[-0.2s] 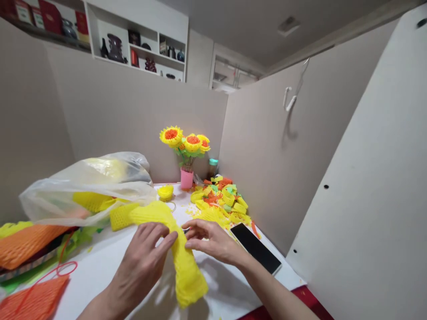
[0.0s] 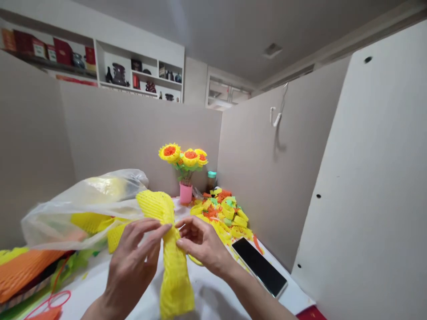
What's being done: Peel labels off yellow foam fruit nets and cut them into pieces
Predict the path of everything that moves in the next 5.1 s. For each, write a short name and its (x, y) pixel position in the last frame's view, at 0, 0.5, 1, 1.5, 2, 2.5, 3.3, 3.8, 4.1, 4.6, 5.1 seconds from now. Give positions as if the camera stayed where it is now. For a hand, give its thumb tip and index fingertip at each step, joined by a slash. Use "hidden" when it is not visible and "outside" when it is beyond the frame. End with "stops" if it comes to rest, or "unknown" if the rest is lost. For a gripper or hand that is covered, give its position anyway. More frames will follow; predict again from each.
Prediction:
long yellow foam net: (170, 249) (168, 200) (170, 208) (176, 211) (172, 219) (175, 220) (155, 210) (151, 203) (149, 201) (151, 207) (146, 246)
left hand: (156, 233)/(168, 226) (162, 201)/(162, 197) (164, 199)/(156, 187) (164, 200)/(163, 192) (171, 198)/(160, 190) (183, 213)/(175, 196) (165, 199)/(170, 195) (173, 210)/(177, 210) (173, 206)/(171, 204) (169, 208)/(170, 204) (165, 235)/(161, 236)
right hand: (174, 242)/(175, 228) (179, 216)/(179, 210) (176, 217)/(187, 207) (189, 214)/(196, 184) (183, 222)/(190, 186) (195, 199)/(199, 201) (153, 237)/(163, 241) (153, 257)/(157, 259) (168, 259)/(168, 247) (208, 263)/(210, 258) (204, 256)/(197, 255)

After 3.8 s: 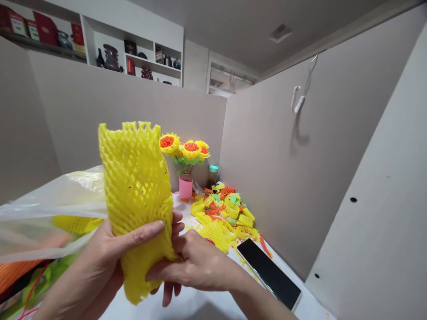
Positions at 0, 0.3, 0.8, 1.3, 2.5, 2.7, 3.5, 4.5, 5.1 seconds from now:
long yellow foam net: (139, 209) (138, 205) (137, 216) (135, 263) (146, 260) (147, 259) (159, 263) (167, 270) (167, 279)
red and yellow scissors: (199, 259) (199, 259) (199, 259) (183, 256) (185, 227) (191, 250) (199, 252) (202, 263) (203, 259)
left hand: (168, 221)/(175, 218) (167, 216)/(167, 210) (163, 220)/(165, 209) (159, 248)/(155, 246) unknown
right hand: (141, 285)/(148, 284) (163, 278)/(163, 261) (211, 269)/(213, 263) (206, 262)/(199, 261) (198, 286)/(197, 250) outside/(187, 275) (193, 299)/(186, 282) outside/(185, 289) (187, 302)/(185, 295)

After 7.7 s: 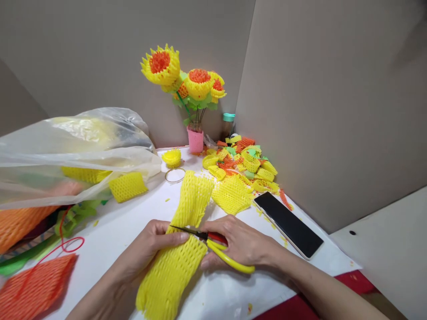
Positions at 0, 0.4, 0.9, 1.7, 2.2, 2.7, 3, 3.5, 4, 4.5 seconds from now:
long yellow foam net: (175, 247) (176, 251) (157, 255) (158, 224) (180, 209) (187, 201) (183, 207) (175, 214) (171, 218) (177, 208)
red and yellow scissors: (212, 242) (211, 244) (217, 220) (231, 215) stops
left hand: (193, 236)/(194, 242) (196, 243)/(197, 251) (173, 218)/(175, 217) (150, 202)/(158, 191) (178, 212)/(184, 212) (176, 210)/(182, 206) (176, 213)/(182, 205) (166, 203)/(170, 200) (173, 205)/(173, 200) (177, 212)/(179, 203)
right hand: (199, 270)/(195, 247) (196, 265)/(203, 252) (205, 225)/(209, 219) (181, 232)/(184, 212) (195, 186)/(197, 193) (203, 184)/(203, 178) (197, 195)/(196, 176) (196, 210)/(196, 201) (189, 234)/(178, 233) (184, 239)/(174, 220)

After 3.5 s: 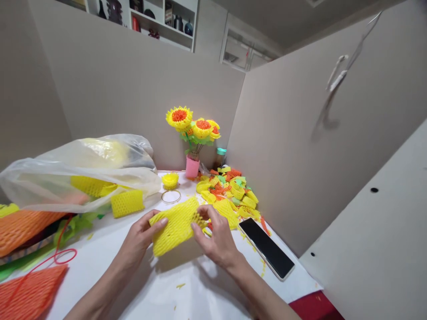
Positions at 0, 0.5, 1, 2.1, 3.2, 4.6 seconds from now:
long yellow foam net: (176, 226) (170, 232) (177, 222) (185, 240) (185, 229) (179, 224)
left hand: (169, 217)/(171, 215) (172, 221)/(172, 217) (177, 225)/(177, 219) (183, 229)/(188, 222) (176, 220)/(175, 216) (173, 220)/(173, 209)
right hand: (194, 223)/(195, 216) (186, 245)/(177, 242) (181, 249)/(174, 232) (194, 217)/(197, 212) (183, 234)/(185, 216) (187, 226)/(187, 215)

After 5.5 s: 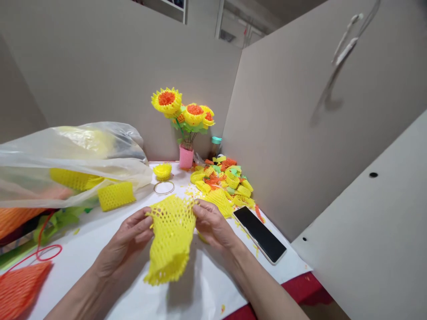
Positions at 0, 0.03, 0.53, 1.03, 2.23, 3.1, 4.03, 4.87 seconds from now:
long yellow foam net: (171, 238) (170, 238) (171, 225) (152, 217) (158, 216) (167, 217) (177, 207) (165, 223)
short yellow foam net piece: (153, 212) (153, 212) (153, 212) (153, 212) hidden (179, 194) (189, 186) (167, 204)
wide yellow foam net piece: (220, 202) (220, 202) (220, 202) (220, 202) (185, 211) (180, 222) (191, 223) (168, 245)
left hand: (156, 215)/(157, 210) (156, 214)/(157, 208) (174, 223)/(171, 212) (158, 211)/(158, 208) (150, 212)/(162, 200) (175, 223)/(161, 190) (173, 225)/(174, 220) (174, 224)/(172, 209)
right hand: (191, 208)/(186, 212) (192, 207)/(187, 211) (183, 213)/(187, 195) (218, 191)/(220, 186) (189, 203)/(190, 190) (183, 215)/(184, 202) (186, 220)/(191, 198) (170, 229)/(178, 221)

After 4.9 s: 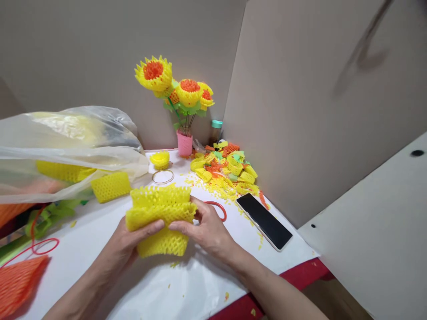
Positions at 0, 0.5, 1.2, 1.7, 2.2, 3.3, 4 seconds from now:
long yellow foam net: (160, 216) (155, 222) (151, 214) (150, 210) (166, 201) (161, 213) (166, 244)
red and yellow scissors: (216, 211) (201, 213) (206, 215) stops
wide yellow foam net piece: (163, 240) (158, 230) (154, 216) (154, 212) (170, 202) (166, 222) (170, 221)
left hand: (169, 217)/(169, 200) (160, 209)/(164, 206) (151, 199)/(159, 195) (145, 198)/(159, 193) (162, 205)/(162, 190) (166, 216)/(172, 205) (176, 224)/(178, 211)
right hand: (165, 222)/(175, 212) (203, 216)/(207, 215) (157, 248)/(167, 221) (163, 225)/(171, 217) (173, 217)/(181, 209) (166, 230)/(166, 212) (172, 216)/(171, 209)

